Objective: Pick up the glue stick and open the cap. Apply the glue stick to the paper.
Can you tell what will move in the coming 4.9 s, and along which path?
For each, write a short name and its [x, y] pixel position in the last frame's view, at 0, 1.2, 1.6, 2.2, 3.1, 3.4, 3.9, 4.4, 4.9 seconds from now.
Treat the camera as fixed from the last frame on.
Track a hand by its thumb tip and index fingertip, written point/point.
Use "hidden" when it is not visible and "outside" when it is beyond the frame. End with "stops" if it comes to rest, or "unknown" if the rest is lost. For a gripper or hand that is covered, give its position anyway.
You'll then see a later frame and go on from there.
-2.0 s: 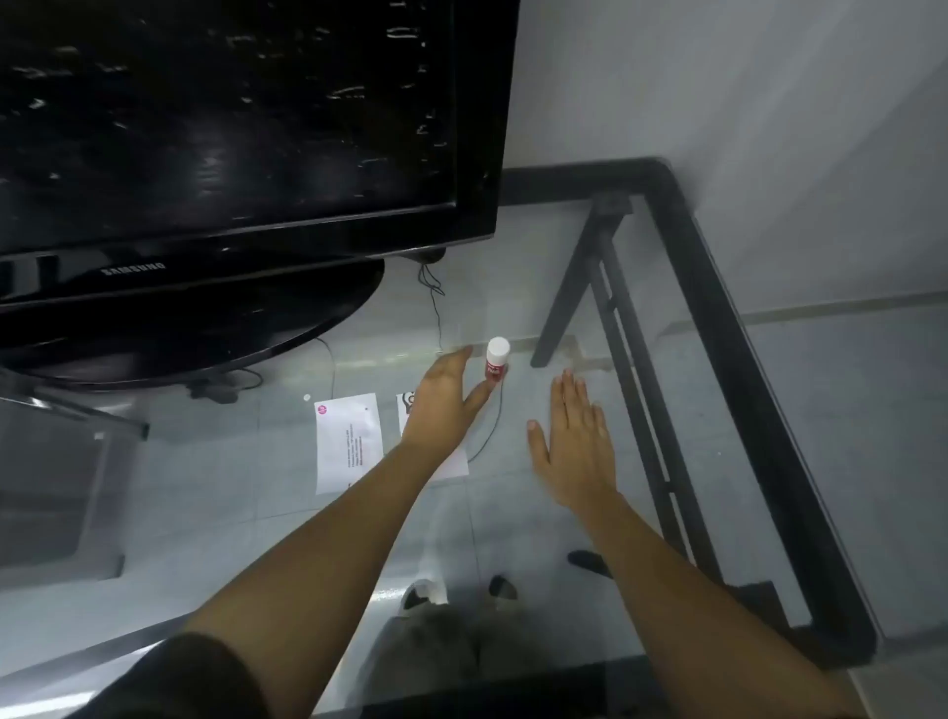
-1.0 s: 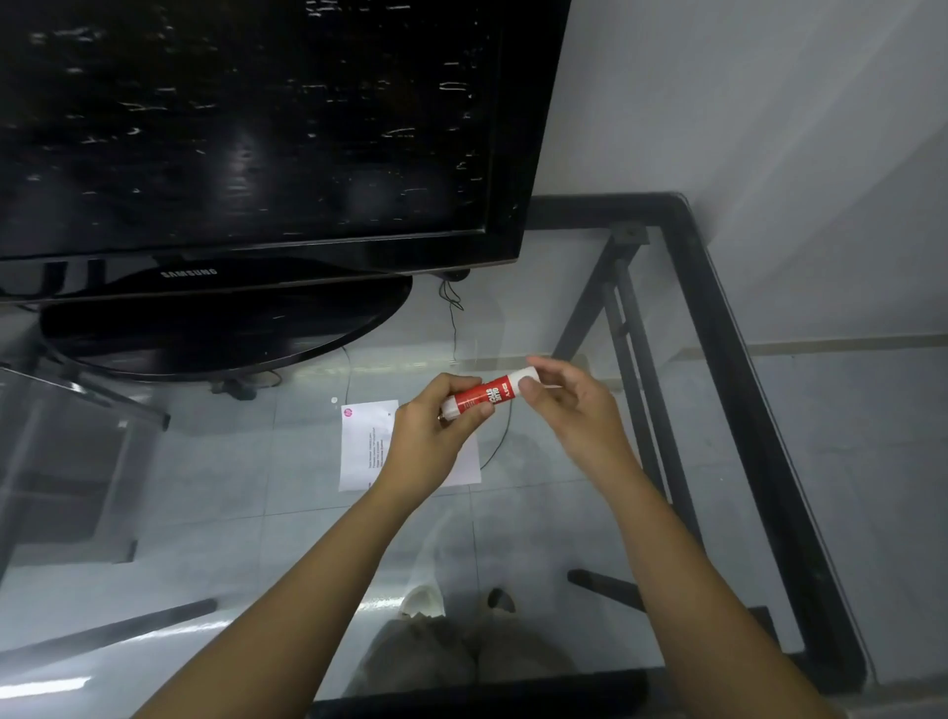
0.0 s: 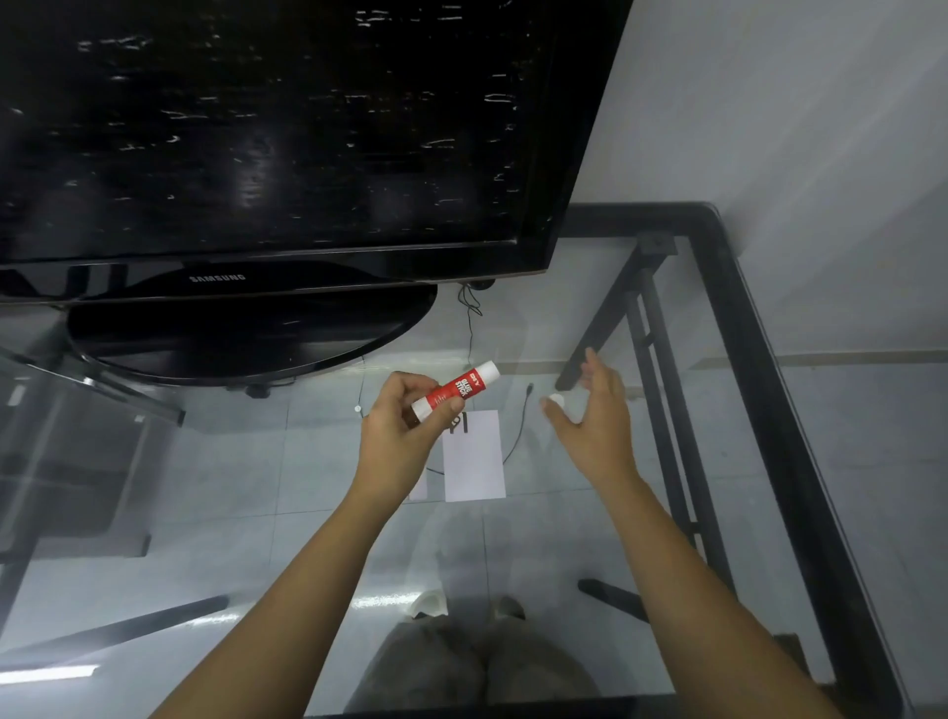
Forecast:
red and white glue stick: [456, 390] [471, 409] [477, 394] [472, 402] [471, 394] [445, 411] [439, 464] [454, 470] [451, 471]
left hand: [456, 398]/[441, 386] [425, 418]/[438, 408] [448, 416]/[444, 396] [440, 409]/[454, 421] [445, 428]/[438, 386] [428, 428]/[428, 407] [436, 461]/[440, 454] [465, 485]/[462, 469] [460, 486]/[454, 472]
right hand: [541, 398]/[576, 355] [491, 398]/[485, 396] [498, 383]/[494, 376] [490, 391]/[488, 389] [485, 382]/[483, 381] [477, 440]/[497, 394] [489, 487]/[500, 435] stops

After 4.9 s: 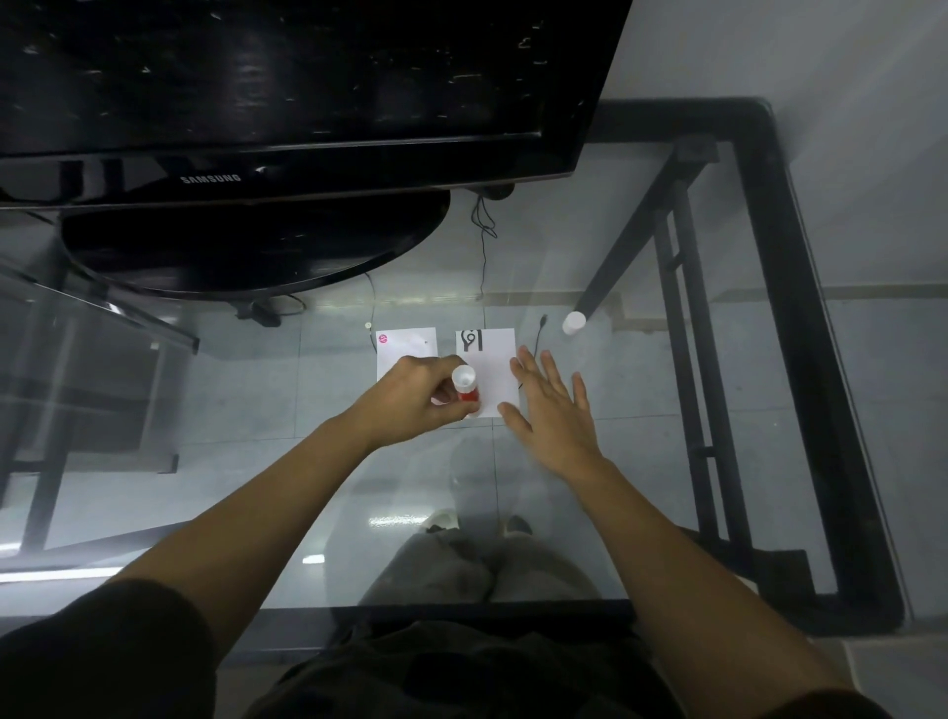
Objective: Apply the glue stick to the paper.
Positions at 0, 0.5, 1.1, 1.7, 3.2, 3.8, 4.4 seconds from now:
red and white glue stick: [465, 387] [456, 377] [471, 371] [474, 380] [479, 334] [486, 332] [492, 347]
left hand: [475, 402]/[468, 388] [468, 394]/[460, 383] [479, 394]/[474, 376] [484, 401]/[480, 384] [492, 361]/[481, 349] [496, 360]/[487, 348] [500, 370]/[492, 357]
right hand: [501, 400]/[515, 354] [501, 400]/[515, 354] [502, 400]/[514, 354] [503, 400]/[514, 355] [501, 399]/[518, 350] [502, 397]/[540, 342] [502, 398]/[536, 343]

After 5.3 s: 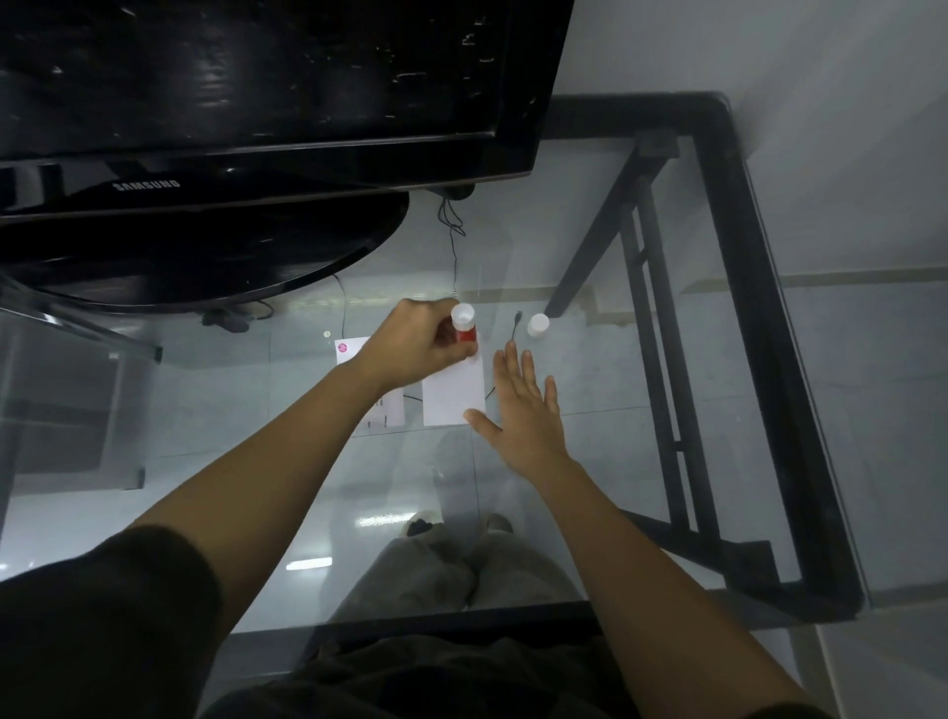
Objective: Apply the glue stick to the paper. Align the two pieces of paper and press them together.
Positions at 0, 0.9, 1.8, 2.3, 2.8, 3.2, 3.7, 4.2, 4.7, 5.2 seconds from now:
red and white glue stick: [465, 326] [462, 303] [478, 398] [464, 391] [442, 272] [500, 280] [499, 289] stops
white paper with bold black marking: [453, 379] [453, 379] [453, 379] [453, 379] [453, 379] [453, 379] [453, 379] [453, 379] [467, 373] [529, 368]
white paper with pink logo and text: [378, 397] [378, 397] [378, 397] [378, 397] [378, 397] [378, 397] [378, 397] [378, 397] [370, 389] [440, 390]
left hand: [476, 347]/[462, 331] [473, 319]/[459, 308] [484, 409]/[480, 396] [473, 398]/[463, 387] [450, 286]/[433, 271] [505, 305]/[502, 280] [426, 322]/[436, 295] [357, 393]/[346, 346] [375, 394]/[360, 348] [434, 388]/[418, 346]
right hand: [466, 404]/[501, 346] [467, 405]/[494, 347] [498, 384]/[482, 367] [495, 389]/[483, 366] [483, 403]/[485, 362] [483, 401]/[484, 362] [479, 400]/[482, 361] [464, 376]/[477, 329] [480, 372]/[503, 337] [534, 361]/[537, 344]

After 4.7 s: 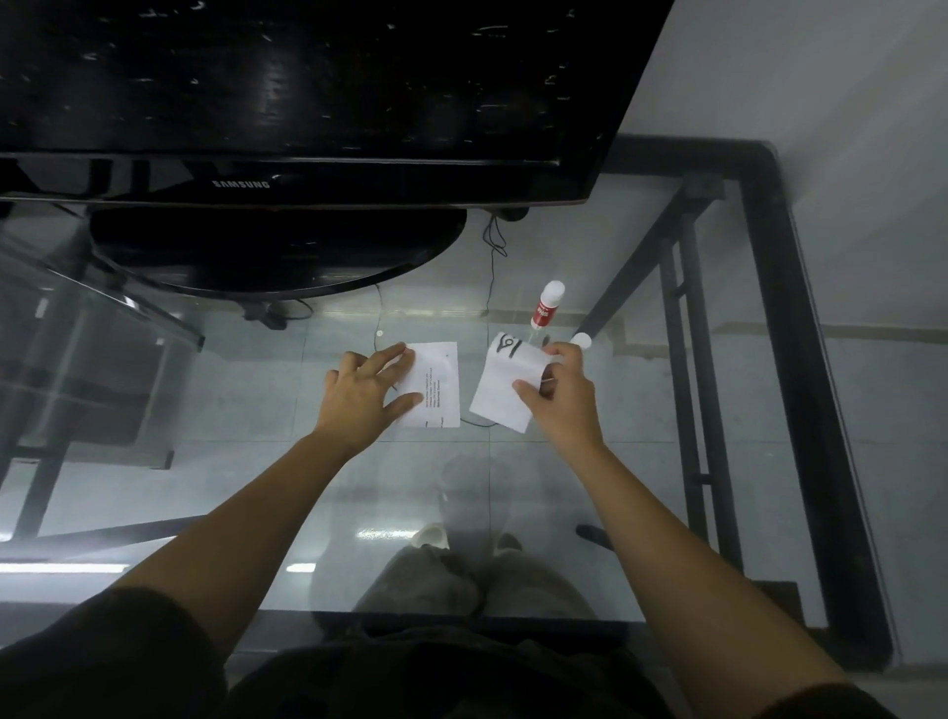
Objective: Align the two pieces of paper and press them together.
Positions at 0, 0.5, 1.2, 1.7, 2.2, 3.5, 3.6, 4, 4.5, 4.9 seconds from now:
white paper with bold black marking: [511, 381] [574, 381] [504, 388] [486, 401] stops
white paper with pink logo and text: [425, 384] [486, 393] [470, 408] hidden hidden hidden hidden hidden hidden hidden
left hand: [419, 394]/[408, 350] [475, 394]/[464, 353] [478, 345]/[482, 351] [460, 386]/[457, 374] [461, 382]/[455, 374] [458, 375]/[466, 358] [461, 375]/[468, 356] [467, 389]/[465, 357] [464, 443]/[475, 412] [453, 482]/[484, 431]
right hand: [522, 382]/[547, 351] [577, 376]/[580, 361] [525, 354]/[539, 333] [515, 376]/[511, 374] [514, 369]/[519, 373] [509, 363]/[516, 355] [508, 367]/[507, 357] [504, 397]/[507, 358] stops

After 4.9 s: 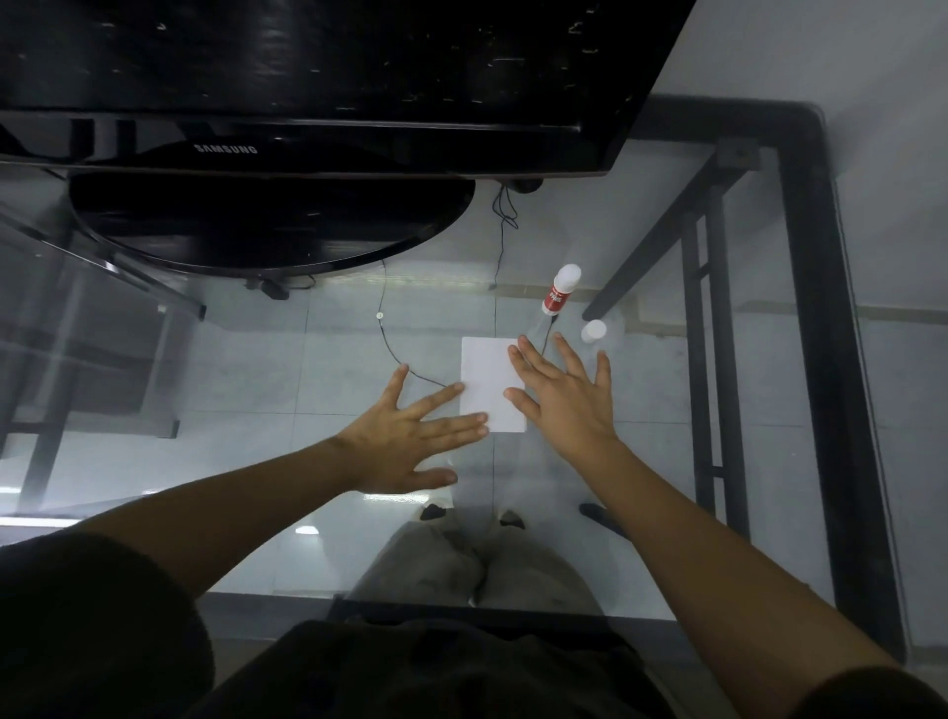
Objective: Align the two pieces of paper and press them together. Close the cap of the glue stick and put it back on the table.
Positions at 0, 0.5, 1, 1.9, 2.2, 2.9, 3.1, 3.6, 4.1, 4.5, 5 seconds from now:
left hand: [455, 478]/[488, 423] [468, 451]/[492, 396] [482, 397]/[476, 347] [479, 398]/[473, 347] [480, 399]/[474, 349] [479, 398]/[475, 348] [479, 398]/[474, 348] [484, 403]/[471, 344] [485, 377]/[467, 316] [558, 313]/[542, 271] [558, 296]/[544, 284]
right hand: [510, 385]/[517, 339] [511, 387]/[518, 338] [511, 389]/[519, 339] [503, 455]/[507, 396] [497, 441]/[499, 385] [510, 404]/[519, 352] [501, 391]/[512, 341] [505, 415]/[525, 348] [519, 402]/[543, 346] [562, 398]/[598, 358] [562, 397]/[595, 356]

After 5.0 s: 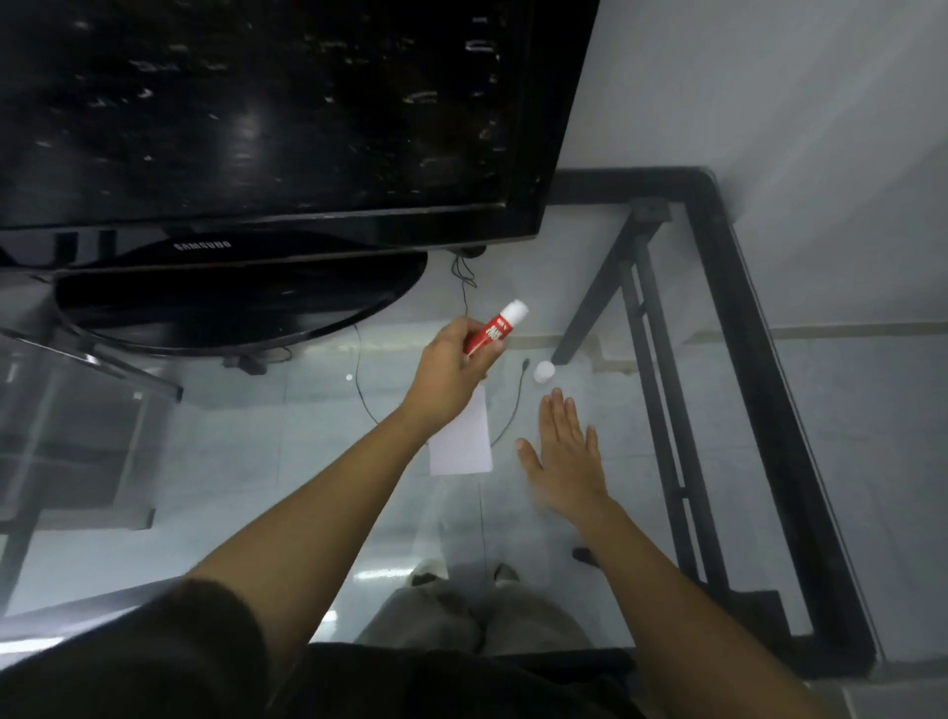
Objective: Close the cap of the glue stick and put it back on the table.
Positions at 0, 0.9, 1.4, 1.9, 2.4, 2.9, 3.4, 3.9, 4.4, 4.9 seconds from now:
red and white glue stick: [493, 331] [480, 326] [482, 319] [486, 311] [469, 312] [455, 301] [436, 311] [458, 330] [457, 332] [515, 347]
white glue stick cap: [544, 372] [544, 372] [544, 372] [544, 372] [544, 372] [544, 372] [526, 344] [519, 294] [497, 308] [526, 331]
left hand: [502, 343]/[490, 334] [458, 362]/[440, 351] [459, 353]/[452, 353] [437, 325]/[465, 358] [415, 316]/[461, 357] [445, 341]/[419, 324] [429, 350]/[404, 334] [448, 366]/[429, 340] [446, 368]/[427, 340] [417, 380]/[395, 342]
right hand: [522, 435]/[549, 394] [495, 293]/[482, 314] [503, 291]/[491, 302] [503, 284]/[494, 293] [486, 283]/[477, 302] [524, 311]/[530, 290] [525, 348]/[527, 322] [511, 309]/[511, 272] [493, 320]/[498, 275] [512, 350]/[514, 338]

